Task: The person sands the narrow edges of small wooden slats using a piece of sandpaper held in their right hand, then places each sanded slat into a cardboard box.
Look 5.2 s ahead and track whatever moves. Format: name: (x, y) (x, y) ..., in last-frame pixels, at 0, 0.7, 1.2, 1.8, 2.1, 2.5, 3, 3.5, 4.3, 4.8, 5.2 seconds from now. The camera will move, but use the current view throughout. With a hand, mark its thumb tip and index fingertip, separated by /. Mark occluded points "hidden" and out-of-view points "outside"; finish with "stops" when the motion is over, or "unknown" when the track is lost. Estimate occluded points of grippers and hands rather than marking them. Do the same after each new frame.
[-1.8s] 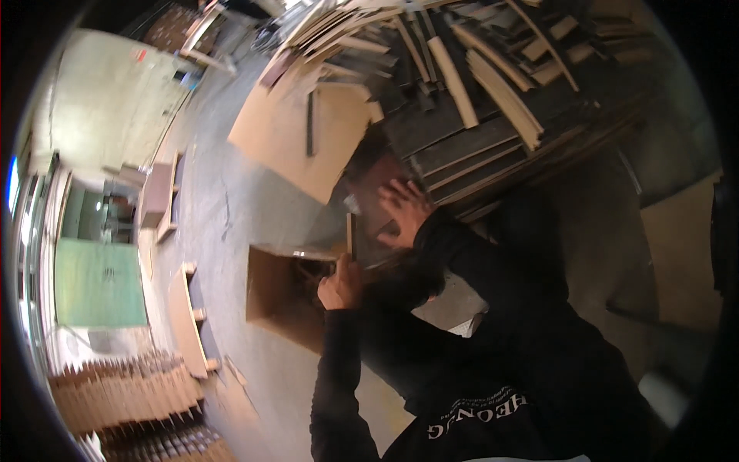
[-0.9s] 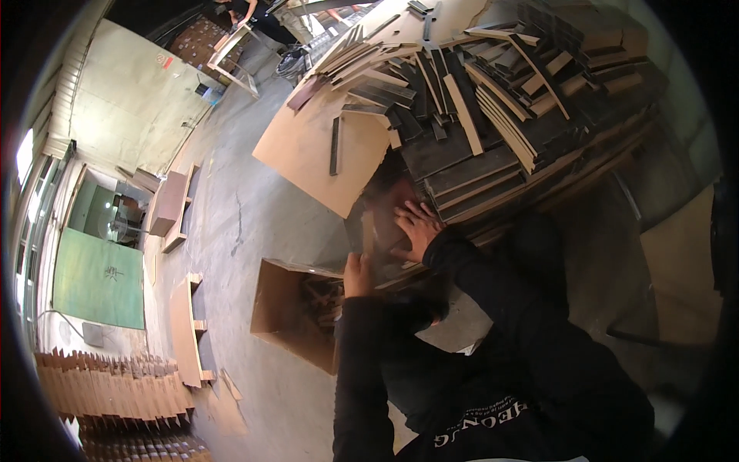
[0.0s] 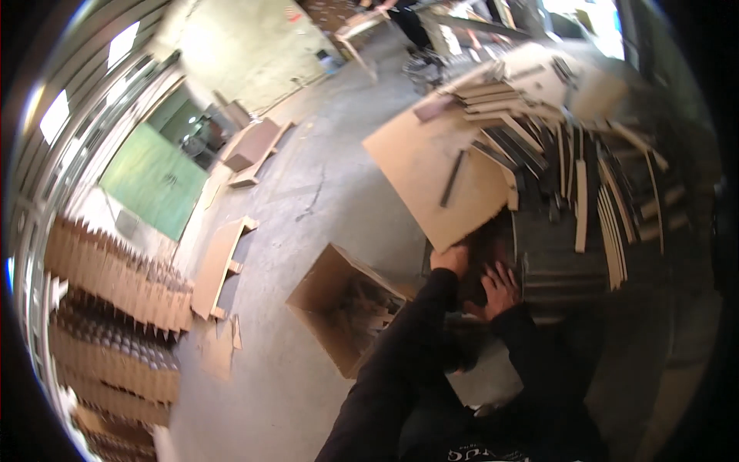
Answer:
dark-faced wooden slat: (453, 178) (453, 178) (462, 174) (454, 283) (463, 263) (469, 251) (462, 263) (467, 265) (464, 270) (448, 262) (464, 242)
left hand: (454, 251)/(458, 247) (449, 286)/(448, 274) (457, 206)/(446, 194) (439, 309)/(439, 303) (460, 297)/(457, 277) (465, 290)/(470, 252) (457, 292)/(464, 260) (463, 290)/(471, 261) (453, 293)/(449, 276) (439, 275)/(438, 254) (465, 254)/(460, 245)
right hand: (463, 305)/(479, 275) (484, 292)/(496, 265) (483, 292)/(491, 265) (479, 291)/(488, 265) (476, 291)/(486, 264) (472, 292)/(483, 266) stops

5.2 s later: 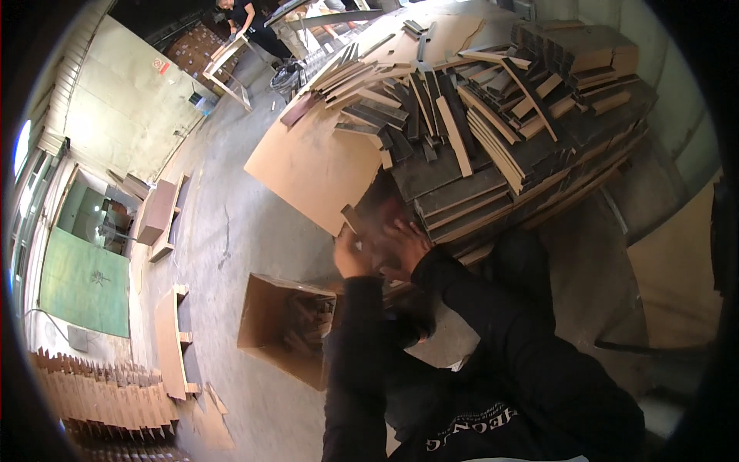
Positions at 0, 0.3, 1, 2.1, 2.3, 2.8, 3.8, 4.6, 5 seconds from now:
dark-faced wooden slat: (357, 228) (361, 245) (370, 250) (381, 235) (288, 343) hidden hidden hidden hidden
left hand: (358, 236)/(350, 230) (365, 267)/(361, 260) (370, 268)/(361, 243) (367, 255)/(351, 237) (318, 357)/(297, 347) (371, 395)/(371, 388) (395, 250)/(377, 236) (371, 257)/(363, 249) (371, 260)/(351, 252)
right hand: (383, 271)/(381, 240) (389, 268)/(387, 238) (389, 272)/(387, 241) (395, 263)/(391, 236) (388, 266)/(384, 240) (397, 260)/(391, 229) (438, 361)/(432, 349) (401, 277)/(396, 241) (399, 278)/(387, 246)

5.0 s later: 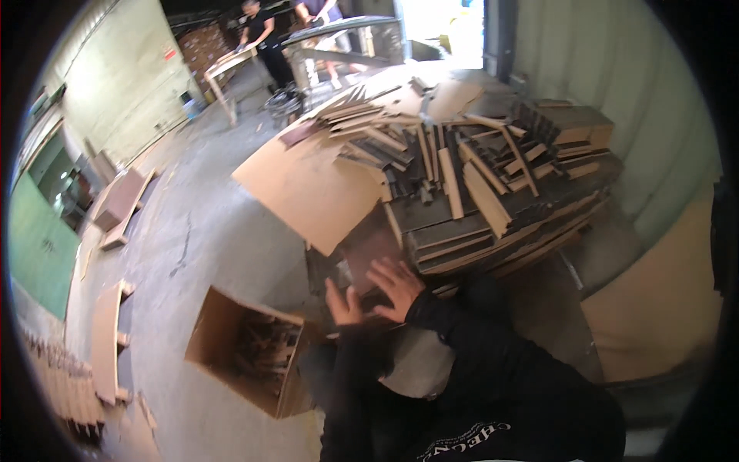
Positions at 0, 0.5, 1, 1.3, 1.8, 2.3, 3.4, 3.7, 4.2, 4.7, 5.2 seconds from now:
long tan wooden slat: (450, 182) (444, 184) (447, 218) (329, 315) (336, 303) (334, 316) (389, 358) (351, 358) (365, 345) (356, 363) (346, 363)
reddish-brown sandpaper: (371, 261) (371, 261) (371, 261) (371, 261) (370, 279) (373, 283) (411, 351) (422, 353) (409, 355) (417, 341) (412, 358)
left hand: (345, 289)/(324, 279) (416, 236)/(408, 219) (416, 269)/(401, 250) (356, 329)/(359, 322) (350, 320)/(349, 315) (347, 334)/(344, 327) (390, 380)/(384, 376) (390, 371)/(386, 366) (386, 375)/(371, 366) (368, 383)/(368, 374) (364, 385)/(365, 377)
right hand: (375, 307)/(369, 274) (445, 216)/(456, 195) (463, 252)/(466, 240) (390, 332)/(387, 315) (374, 315)/(374, 276) (365, 305)/(364, 267) (415, 355)/(420, 359) (423, 358)/(426, 357) (418, 350)/(417, 357) (439, 350)/(430, 350) (445, 368)/(428, 365)

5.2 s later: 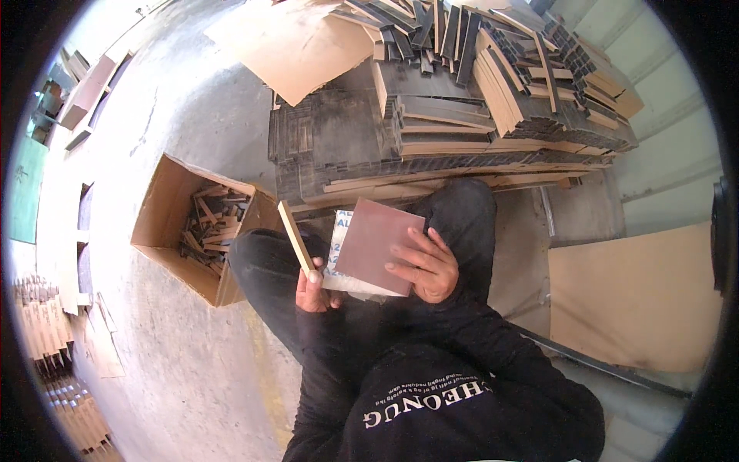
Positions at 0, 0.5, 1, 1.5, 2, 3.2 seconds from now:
long tan wooden slat: (297, 240) (296, 237) (274, 246) (296, 231) (302, 185) (315, 146)
reddish-brown sandpaper: (376, 247) (368, 251) (344, 150) (334, 123) (339, 141) (334, 148)
left hand: (314, 271)/(318, 261) (325, 267)/(319, 256) (283, 269)/(294, 260) (300, 258)/(310, 240) (302, 214)/(307, 200) (316, 182)/(307, 154)
right hand: (412, 268)/(394, 260) (392, 269)/(384, 253) (365, 173)/(351, 170) (327, 159)/(333, 124) (345, 155)/(340, 127) (338, 141)/(334, 123)

